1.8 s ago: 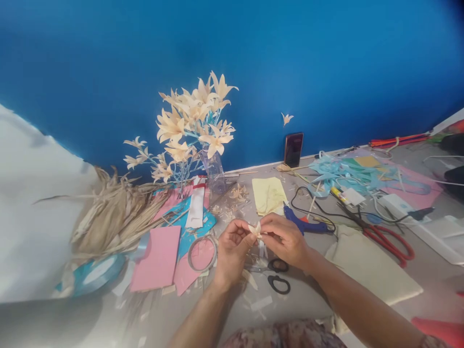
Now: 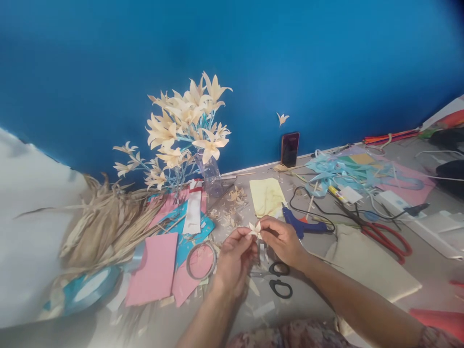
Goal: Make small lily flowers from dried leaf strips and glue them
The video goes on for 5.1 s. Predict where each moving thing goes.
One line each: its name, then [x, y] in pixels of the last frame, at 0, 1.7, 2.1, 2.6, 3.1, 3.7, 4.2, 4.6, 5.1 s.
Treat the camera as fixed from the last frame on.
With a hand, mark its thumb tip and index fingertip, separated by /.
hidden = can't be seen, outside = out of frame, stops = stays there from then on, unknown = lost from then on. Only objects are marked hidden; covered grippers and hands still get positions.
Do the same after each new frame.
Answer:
small cream dried-leaf lily flower: [255, 230] [256, 233] [259, 235] [267, 243] [259, 242] [255, 243] [257, 243] [258, 249] [256, 245]
left hand: [251, 233]/[251, 236] [252, 234]/[254, 249] [255, 236]/[259, 246] [270, 248]/[269, 245] [258, 245]/[260, 247] [255, 243]/[254, 245] [258, 250]/[255, 245] [257, 250]/[255, 250] [256, 247]/[256, 253]
right hand: [260, 232]/[258, 237] [257, 247]/[261, 242] [259, 243]/[258, 234] [266, 241]/[264, 241] [263, 243]/[259, 243] [258, 242]/[260, 248] [260, 242]/[263, 248] [263, 247]/[263, 254] [259, 247]/[262, 251]

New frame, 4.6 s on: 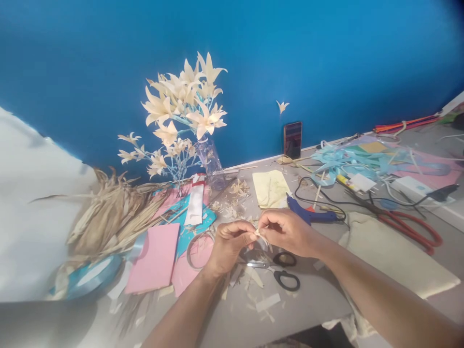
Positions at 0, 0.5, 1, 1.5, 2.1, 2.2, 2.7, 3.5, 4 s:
small cream dried-leaf lily flower: [258, 234] [256, 230] [255, 229] [244, 226] [250, 226] [252, 227] [250, 223] [255, 225] [239, 224]
left hand: [257, 235]/[256, 236] [256, 231]/[257, 238] [254, 227]/[253, 229] [250, 225]/[246, 226] [255, 228]/[255, 235] [255, 227]/[257, 237] [254, 227]/[252, 230] [255, 226]/[254, 231] [237, 215]/[234, 233]
right hand: [263, 232]/[264, 238] [259, 231]/[262, 236] [258, 226]/[261, 235] [260, 229]/[257, 233] [257, 225]/[258, 230] [259, 223]/[263, 230] [259, 220]/[261, 222] [259, 218]/[264, 225] [266, 207]/[271, 217]

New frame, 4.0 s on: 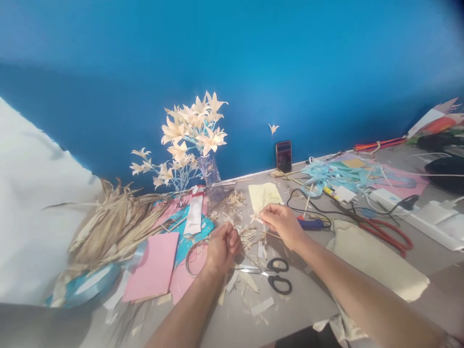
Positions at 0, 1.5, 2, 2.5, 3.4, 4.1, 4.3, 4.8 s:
small cream dried-leaf lily flower: [236, 230] [249, 234] [248, 235] [245, 227] [250, 237] [248, 230] [249, 231] [245, 229]
left hand: [234, 222]/[231, 238] [252, 236]/[254, 239] [254, 236]/[254, 245] [249, 230]/[249, 239] [250, 238]/[251, 252] [250, 233]/[253, 237] [252, 233]/[254, 241] [249, 232]/[250, 240]
right hand: [260, 214]/[265, 223] [255, 232]/[254, 235] [253, 236]/[257, 239] [257, 223]/[257, 230] [256, 229]/[256, 240] stops

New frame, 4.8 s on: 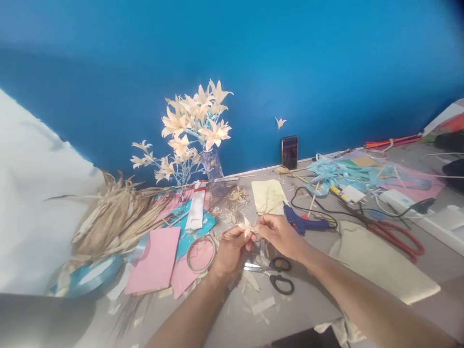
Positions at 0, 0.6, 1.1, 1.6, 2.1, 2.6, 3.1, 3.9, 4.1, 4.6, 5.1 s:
small cream dried-leaf lily flower: [248, 228] [251, 229] [254, 233] [248, 224] [244, 222] [241, 222] [246, 228] [253, 233] [253, 230] [250, 228] [259, 242]
thin wooden skewer: [304, 246] hidden hidden [308, 248] [263, 225] [259, 228] [274, 234] [303, 245] [305, 247] hidden hidden
left hand: [252, 231]/[253, 239] [254, 231]/[256, 239] [254, 233]/[254, 232] [253, 228]/[254, 235] [247, 225]/[247, 231] [247, 226]/[243, 229] [250, 229]/[245, 229] [253, 231]/[252, 233] [254, 230]/[253, 235] [254, 231]/[254, 238] [257, 244]/[262, 252]
right hand: [257, 229]/[260, 237] [256, 231]/[257, 236] [259, 234]/[260, 237] [253, 228]/[254, 234] [262, 216]/[258, 218] [261, 218]/[257, 221] [252, 233]/[254, 238] [255, 234]/[258, 237] [256, 235]/[258, 238] [256, 225]/[257, 227] [265, 242]/[270, 247]

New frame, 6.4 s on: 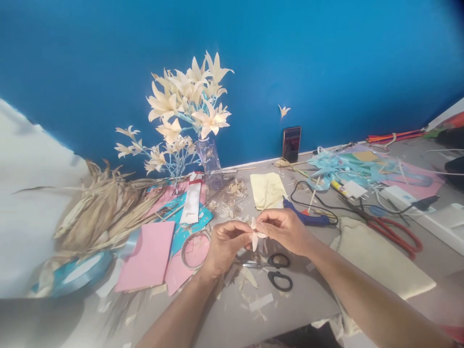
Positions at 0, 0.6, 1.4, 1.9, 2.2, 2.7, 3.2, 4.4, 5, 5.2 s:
small cream dried-leaf lily flower: [255, 235] [254, 235] [249, 226] [249, 226] [250, 227] [253, 232] [252, 232] [231, 208] [252, 218] [246, 204]
thin wooden skewer: hidden hidden hidden [310, 244] [307, 240] [303, 235] [303, 232] hidden hidden [285, 225]
left hand: [255, 234]/[252, 234] [255, 235]/[252, 233] [252, 229]/[249, 230] [251, 226]/[250, 230] [253, 226]/[252, 230] [249, 227]/[249, 231] [247, 230]/[247, 234] [237, 209]/[234, 211] [259, 217]/[245, 211] [253, 203]/[238, 202]
right hand: [255, 226]/[258, 234] [255, 229]/[260, 237] [257, 227]/[254, 230] [255, 225]/[253, 228] [254, 222]/[256, 228] [257, 221]/[259, 227] [257, 220]/[258, 225] [259, 230]/[263, 241] [281, 231]/[272, 228] [301, 223]/[294, 212]

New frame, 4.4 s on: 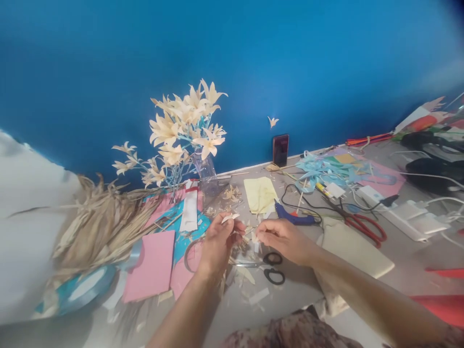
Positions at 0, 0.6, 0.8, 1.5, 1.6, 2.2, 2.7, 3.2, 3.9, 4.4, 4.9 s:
small cream dried-leaf lily flower: [231, 218] [250, 226] [243, 213] [244, 195] [245, 196] [250, 203] [252, 204] [253, 202] [275, 213] [281, 219] [279, 217]
blue hot glue gun: [290, 217] [290, 217] [286, 217] [285, 220] [280, 222] [276, 223] [276, 222] [288, 219] [283, 205] stops
left hand: [236, 219]/[233, 220] [256, 225]/[243, 219] [250, 212]/[236, 210] [250, 190]/[240, 192] [251, 190]/[242, 193] [252, 191]/[243, 193] [252, 190]/[243, 194] [255, 192]/[246, 193] [274, 208]/[274, 209] [277, 214]/[275, 216] [278, 216]/[279, 210]
right hand: [257, 237]/[260, 245] [274, 235]/[267, 232] [291, 225]/[285, 215] [298, 225]/[285, 215] [295, 228]/[280, 218] [287, 227]/[274, 221] [287, 227]/[274, 222] [302, 227]/[285, 217] [287, 198]/[286, 206] [285, 211]/[280, 213] [284, 214]/[280, 215]

